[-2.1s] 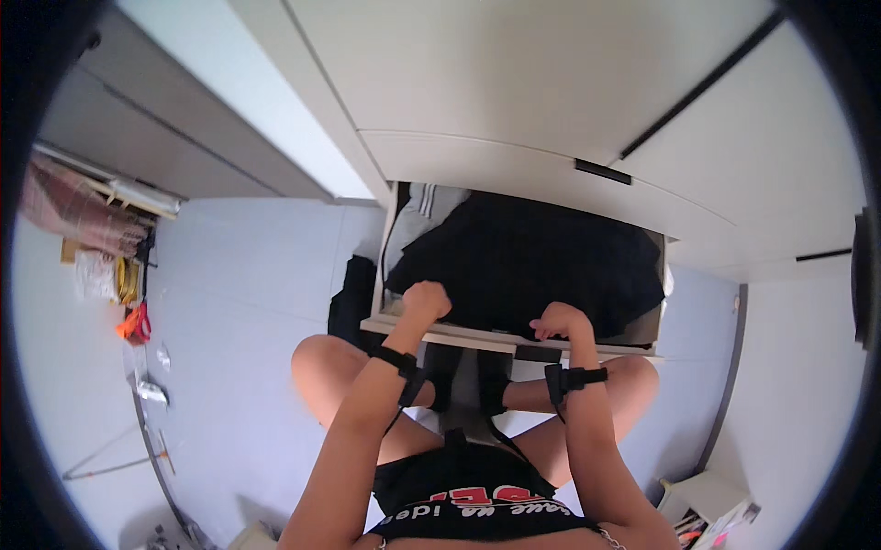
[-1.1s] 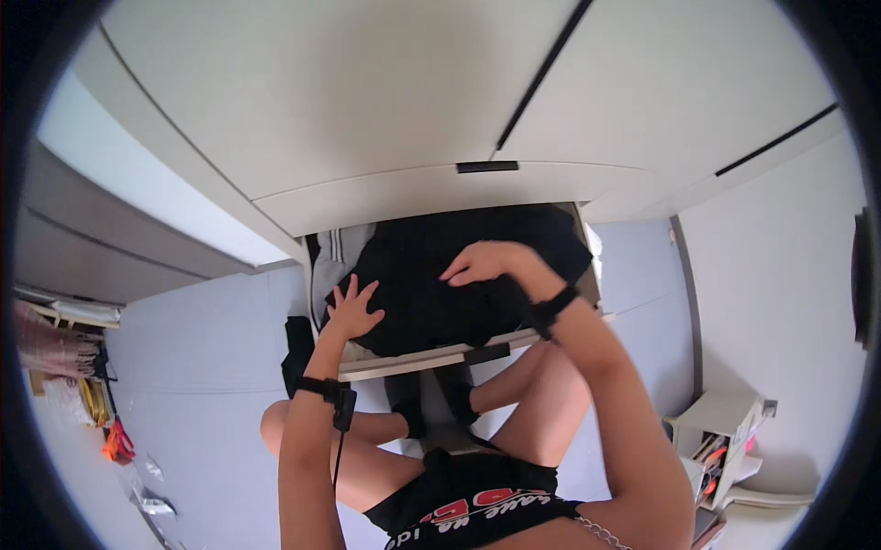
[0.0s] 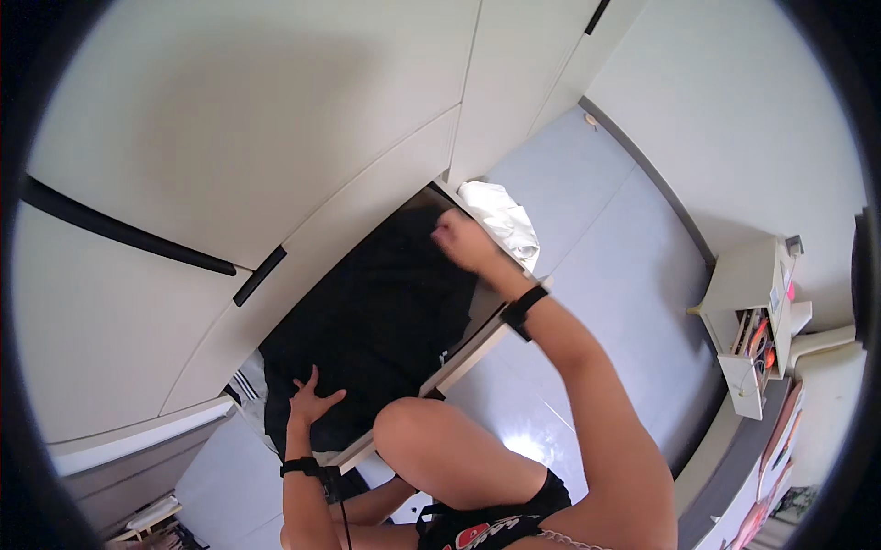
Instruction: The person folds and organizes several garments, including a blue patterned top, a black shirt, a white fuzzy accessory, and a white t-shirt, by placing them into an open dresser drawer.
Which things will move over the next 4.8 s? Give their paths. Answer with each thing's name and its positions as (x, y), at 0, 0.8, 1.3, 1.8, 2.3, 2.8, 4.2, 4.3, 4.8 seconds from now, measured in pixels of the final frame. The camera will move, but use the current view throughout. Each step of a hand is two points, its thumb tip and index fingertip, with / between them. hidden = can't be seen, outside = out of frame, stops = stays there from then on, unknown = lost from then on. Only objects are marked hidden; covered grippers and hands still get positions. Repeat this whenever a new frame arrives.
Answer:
white shorts: (498, 220) (488, 182) (484, 434) (355, 489) outside outside outside (320, 538) (298, 508)
left hand: (345, 396)/(311, 367) (351, 395)/(318, 369) (382, 386)/(317, 331) (268, 440)/(255, 420) (267, 529)/(234, 507) (216, 535)/(195, 516) (235, 516)/(249, 479) (280, 515)/(274, 478) (283, 494)/(262, 477)
right hand: (435, 236)/(442, 227) (528, 160)/(523, 167) outside (354, 113)/(420, 2) (213, 476)/(195, 461) (183, 453)/(176, 435) (293, 494)/(271, 470) (288, 474)/(271, 448) (323, 451)/(298, 433)

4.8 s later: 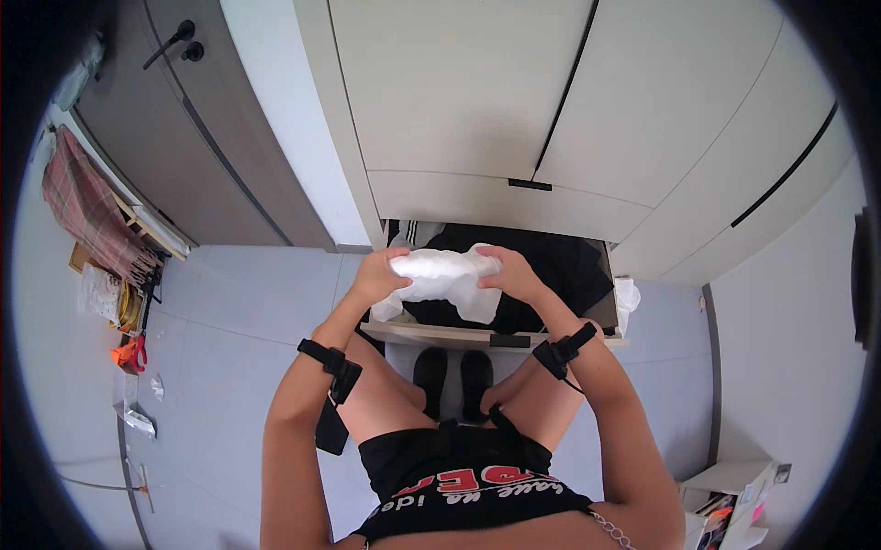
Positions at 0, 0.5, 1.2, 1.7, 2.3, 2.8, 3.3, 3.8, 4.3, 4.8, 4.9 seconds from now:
white shorts: (440, 279) (444, 260) (439, 297) (433, 292) (424, 318) (427, 316) (426, 319) (432, 317) (427, 320) stops
left hand: (411, 279)/(410, 258) (405, 256)/(403, 250) (409, 308)/(402, 305) (401, 289)/(388, 294) (395, 300)/(391, 296) (412, 321)/(413, 314) (407, 334)/(403, 322) (421, 334)/(414, 322) (421, 327)/(399, 315) stops
right hand: (480, 278)/(479, 257) (486, 252)/(489, 243) (477, 296)/(482, 288) (470, 281)/(479, 279) (462, 314)/(462, 310) (462, 316)/(463, 309) (426, 335)/(432, 337) (432, 333)/(436, 332) (438, 332)/(444, 326) (444, 334)/(443, 329) (449, 332)/(446, 327)

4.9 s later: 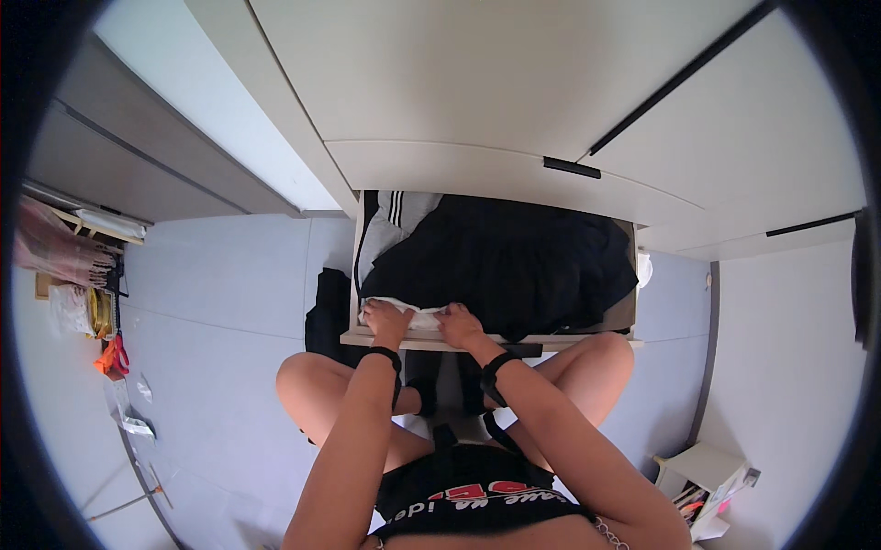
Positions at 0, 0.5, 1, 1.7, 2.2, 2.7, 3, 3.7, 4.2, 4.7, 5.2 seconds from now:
white shorts: (420, 318) (424, 309) (399, 318) stops
plain white top: hidden hidden hidden (636, 277) (636, 277) (633, 268) (668, 271) (711, 363) (506, 448) (508, 397) (457, 325)
white floral camisole: hidden hidden hidden (608, 316) (608, 316) (604, 315) (643, 305) (704, 369) (554, 400) (587, 351) (593, 283)
left hand: (409, 314)/(377, 308) (409, 325)/(403, 316) (442, 342)/(445, 318) (410, 345)/(421, 322) (399, 360)/(404, 342) (404, 365)/(401, 355) (395, 356)/(400, 339) (549, 347)/(557, 290) (491, 333)/(490, 292) (485, 283)/(485, 275) (423, 313)/(409, 296)
right hand: (441, 327)/(437, 317) (463, 326)/(465, 323) (696, 331)/(697, 318) (603, 343)/(598, 342) (619, 304)/(616, 306) (609, 290)/(617, 280) (651, 278)/(655, 274) (723, 294)/(728, 271) (520, 322)/(517, 293) (585, 294)/(585, 272) (491, 314)/(493, 297)

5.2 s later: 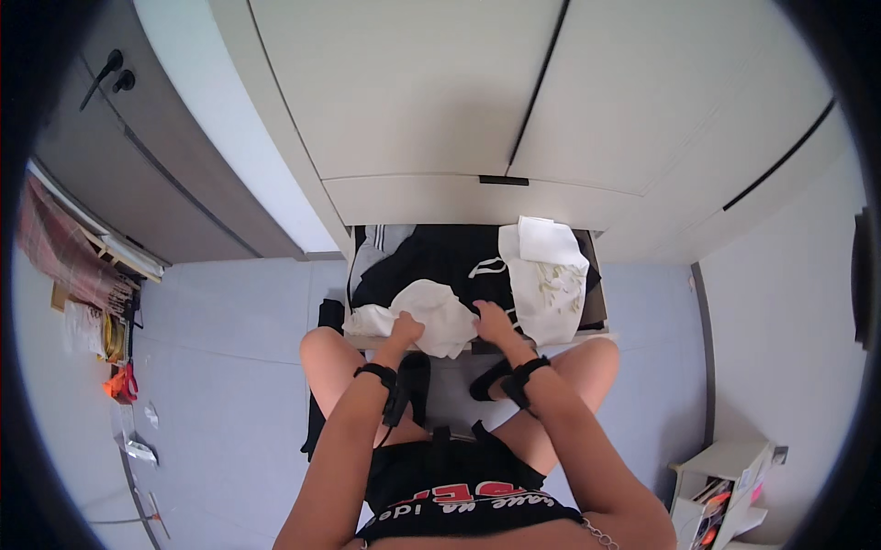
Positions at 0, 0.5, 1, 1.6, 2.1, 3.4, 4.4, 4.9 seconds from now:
black skirt: (452, 257) (452, 257) (452, 257) (452, 257) (452, 257) (439, 207) (458, 225) (468, 232)
plain white top: (438, 316) (462, 313) (446, 248) (435, 295) (432, 295) (464, 300) (423, 323) (418, 323)
left hand: (417, 326)/(406, 314) (446, 332)/(462, 308) (394, 257)/(396, 244) (399, 314)/(401, 307) (388, 313)/(389, 311) (411, 282)/(399, 283) (422, 280)/(417, 271) (393, 329)/(403, 308)
right hand: (473, 320)/(475, 306) (483, 300)/(480, 284) (510, 247)/(513, 233) (466, 319)/(466, 307) (487, 321)/(486, 313) (511, 313)/(510, 294) (443, 320)/(448, 302) (520, 261)/(525, 252)

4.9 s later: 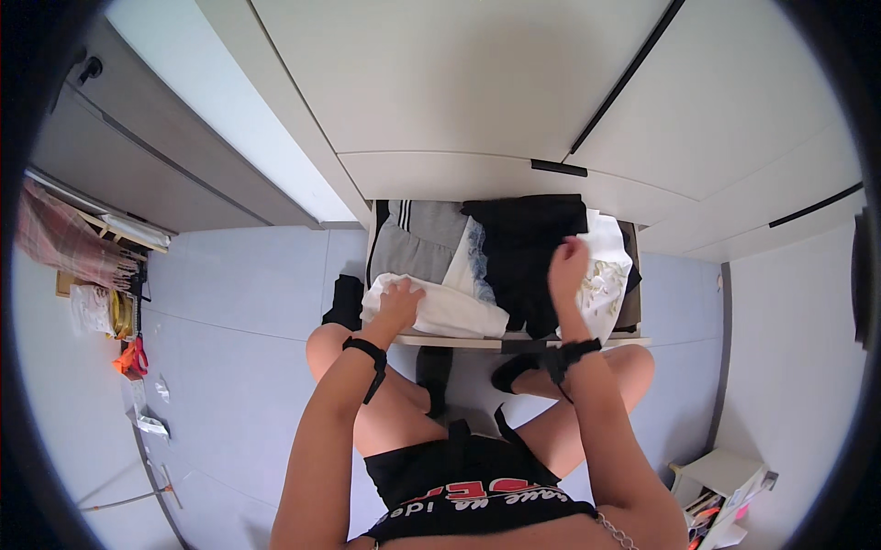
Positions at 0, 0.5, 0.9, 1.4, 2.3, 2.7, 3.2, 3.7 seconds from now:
white shorts: (436, 321) (436, 321) (436, 313) (519, 286) (585, 255) stops
plain white top: (440, 308) (446, 276) (431, 245) (440, 244) (439, 242) (425, 294) (442, 312) (439, 315)
left hand: (413, 315)/(425, 292) (400, 271)/(404, 267) (411, 300)/(422, 285) (417, 273)/(428, 260) (390, 254)/(403, 243) (380, 282)/(388, 277) (404, 319)/(409, 314) (431, 328)/(419, 325)
right hand: (560, 252)/(567, 242) (491, 297)/(483, 274) (466, 313)/(468, 303) (569, 270)/(571, 244) (484, 257)/(481, 244) (485, 301)/(484, 293) (479, 331)/(468, 326) (459, 337)/(467, 331)

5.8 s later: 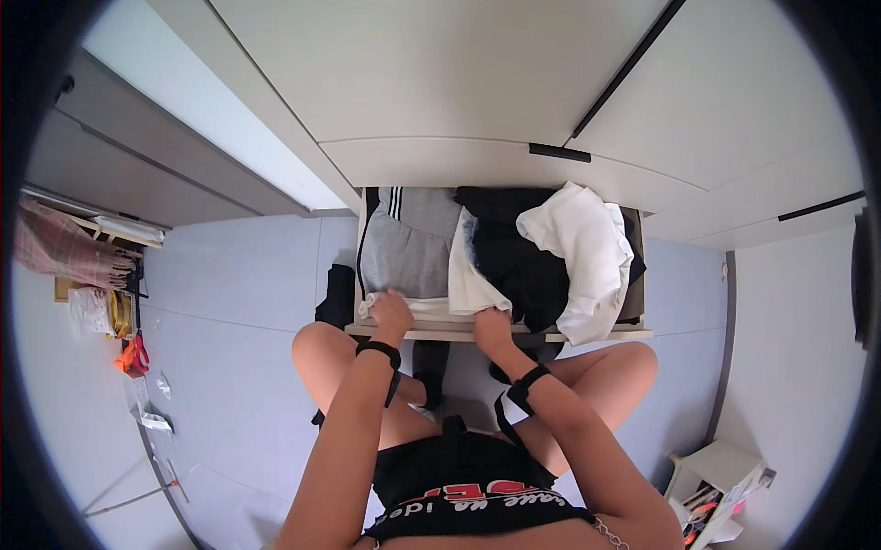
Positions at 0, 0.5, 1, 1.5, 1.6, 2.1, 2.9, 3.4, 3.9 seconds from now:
white shorts: (581, 245) (581, 245) (581, 245) (581, 245) (581, 245) (581, 235) (543, 217) (489, 259) (485, 265)
plain white top: (429, 309) (417, 306) (419, 311) (400, 327) stops
left hand: (402, 314)/(389, 303) (393, 313)/(381, 296) (387, 314)/(382, 312) (408, 302)/(402, 299) (432, 299)/(424, 294) (442, 296)/(430, 277) (478, 251)/(468, 203) (422, 304)/(406, 277) (437, 269)/(421, 267)
right hand: (475, 325)/(480, 319) (468, 314)/(469, 296) (443, 333)/(458, 328) (457, 313)/(461, 312) (471, 313)/(476, 313) (596, 262)/(618, 255) (645, 206)/(635, 189) (544, 276)/(552, 268) (510, 298)/(525, 301)

